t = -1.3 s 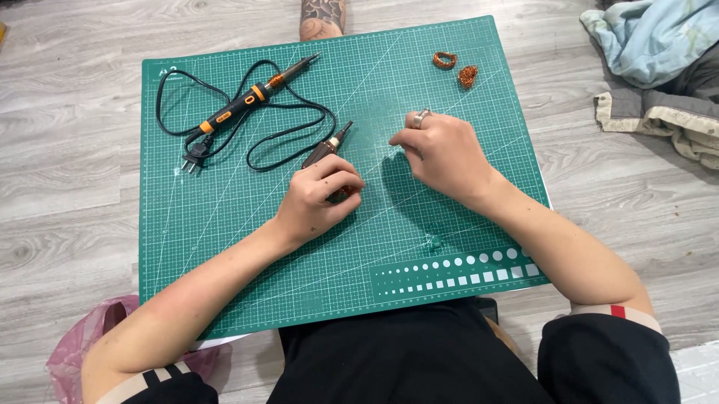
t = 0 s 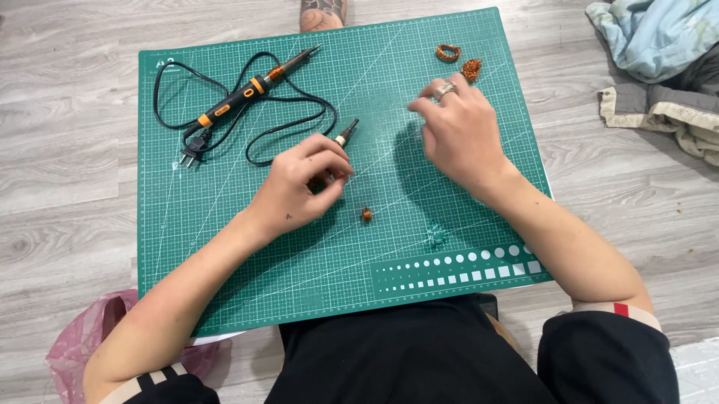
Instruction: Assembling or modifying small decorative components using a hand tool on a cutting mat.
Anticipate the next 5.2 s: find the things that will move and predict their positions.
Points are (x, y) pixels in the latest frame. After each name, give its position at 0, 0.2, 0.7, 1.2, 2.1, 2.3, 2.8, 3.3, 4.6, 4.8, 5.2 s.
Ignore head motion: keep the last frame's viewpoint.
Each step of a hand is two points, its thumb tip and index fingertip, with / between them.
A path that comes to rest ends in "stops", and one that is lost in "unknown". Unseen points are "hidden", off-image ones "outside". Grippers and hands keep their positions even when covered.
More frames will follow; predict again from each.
small copper wire coil: (366, 214) (369, 218) (368, 204) (348, 185) hidden hidden hidden (337, 162) hidden hidden hidden
left hand: (341, 174)/(349, 175) (366, 215)/(362, 200) (368, 208)/(370, 200) (359, 182)/(350, 176) (306, 141)/(301, 137) (285, 122)/(279, 118) (310, 147)/(306, 142) (336, 169)/(338, 159) (297, 129)/(313, 133) (302, 125)/(316, 130) (312, 140)/(321, 139)
right hand: (434, 113)/(412, 107) (424, 117)/(406, 121) (434, 115)/(399, 75) (365, 177)/(361, 189) (442, 93)/(424, 93) (461, 90)/(445, 86) (441, 113)/(423, 55) (377, 162)/(353, 168) (412, 139)/(387, 136) (435, 128)/(416, 126) (452, 126)/(433, 106)

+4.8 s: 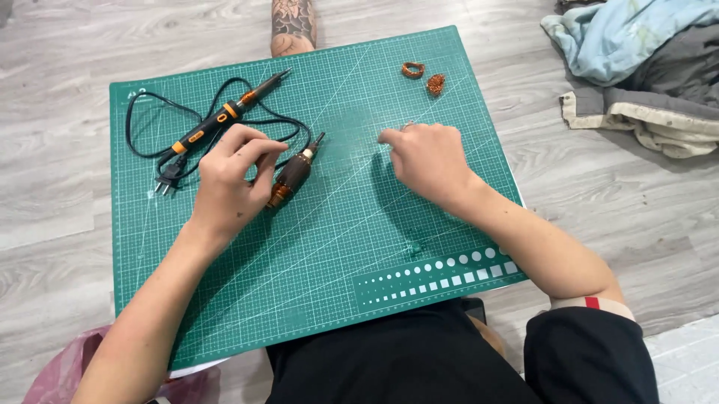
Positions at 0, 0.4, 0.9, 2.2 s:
left hand: (272, 146)/(286, 150) (284, 160)/(291, 159) (313, 187)/(324, 193) (262, 158)/(269, 146)
right hand: (403, 141)/(386, 140) (419, 138)/(399, 120) (344, 192)/(337, 193) (418, 127)/(409, 123)

